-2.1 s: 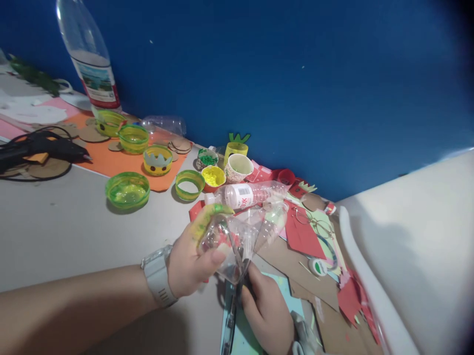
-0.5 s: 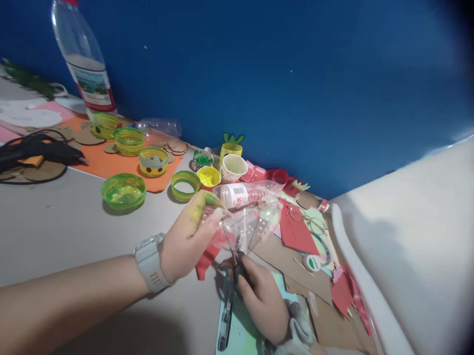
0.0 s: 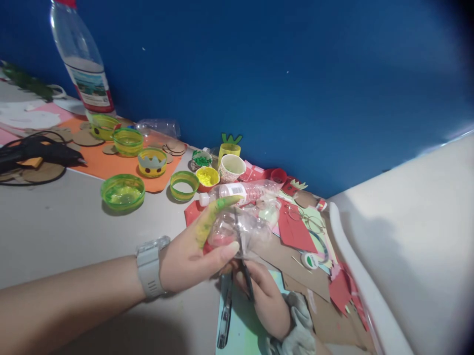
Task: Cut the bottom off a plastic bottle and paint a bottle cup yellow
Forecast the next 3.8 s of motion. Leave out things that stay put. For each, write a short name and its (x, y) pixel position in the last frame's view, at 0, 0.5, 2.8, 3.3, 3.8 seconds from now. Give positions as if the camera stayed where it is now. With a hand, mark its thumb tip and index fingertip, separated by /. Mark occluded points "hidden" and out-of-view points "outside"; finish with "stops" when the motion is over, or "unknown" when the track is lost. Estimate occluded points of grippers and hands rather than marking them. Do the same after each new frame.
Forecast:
clear plastic bottle bottom: (236, 232) (223, 236) hidden hidden (223, 246)
black-handled scissors: (242, 258) (235, 258) (233, 268) (232, 267) (237, 261)
left hand: (234, 240)/(239, 201) (223, 231)/(226, 213) unknown
right hand: (236, 268)/(235, 290) (234, 274)/(239, 284) (232, 279)/(233, 284) (233, 281)/(233, 287) (237, 278)/(235, 283)

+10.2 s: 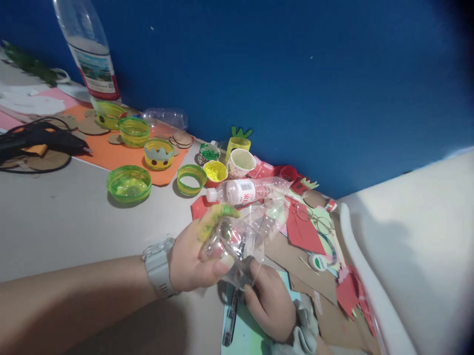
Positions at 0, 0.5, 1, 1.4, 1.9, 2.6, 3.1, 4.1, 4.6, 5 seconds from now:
left hand: (238, 266)/(240, 218) (236, 268)/(239, 218) (238, 276)/(239, 220) (237, 268)/(239, 217) (237, 273)/(239, 219) (237, 277)/(242, 223) (238, 271)/(240, 225) (240, 264)/(236, 215) stops

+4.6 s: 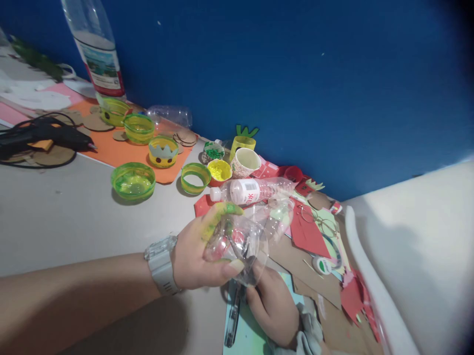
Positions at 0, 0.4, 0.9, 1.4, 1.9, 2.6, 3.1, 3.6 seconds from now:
left hand: (247, 271)/(243, 217) (245, 269)/(243, 218) (242, 275)/(247, 220) (243, 279)/(247, 220) (244, 274)/(244, 225) (244, 259)/(243, 228) (247, 270)/(250, 210) (240, 255)/(247, 217)
right hand: (246, 280)/(244, 286) (247, 281)/(244, 286) (247, 280)/(244, 286) (246, 281)/(243, 287) (247, 283)/(242, 286) (248, 278)/(242, 278) (252, 272)/(247, 276) (249, 273)/(245, 277)

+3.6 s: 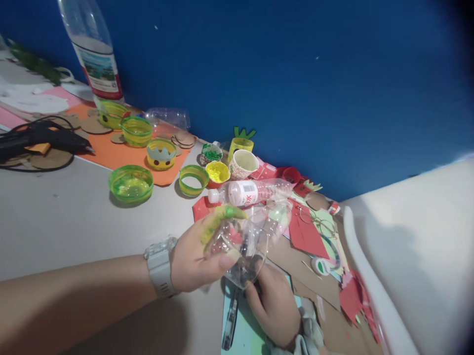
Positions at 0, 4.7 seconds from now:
left hand: (238, 258)/(244, 219) (233, 271)/(239, 214)

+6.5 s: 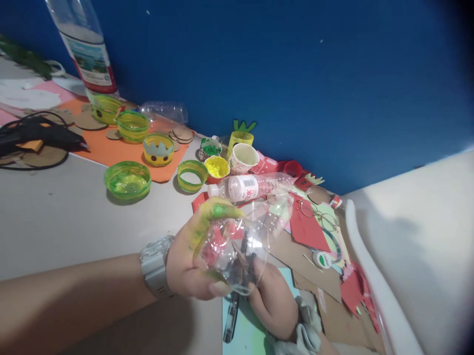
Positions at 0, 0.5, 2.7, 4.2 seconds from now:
clear plastic bottle bottom: (235, 253) (230, 245) (239, 251) (241, 241)
left hand: (233, 297)/(240, 221) (236, 283)/(238, 212) (248, 279)/(250, 221) (260, 284)/(251, 218)

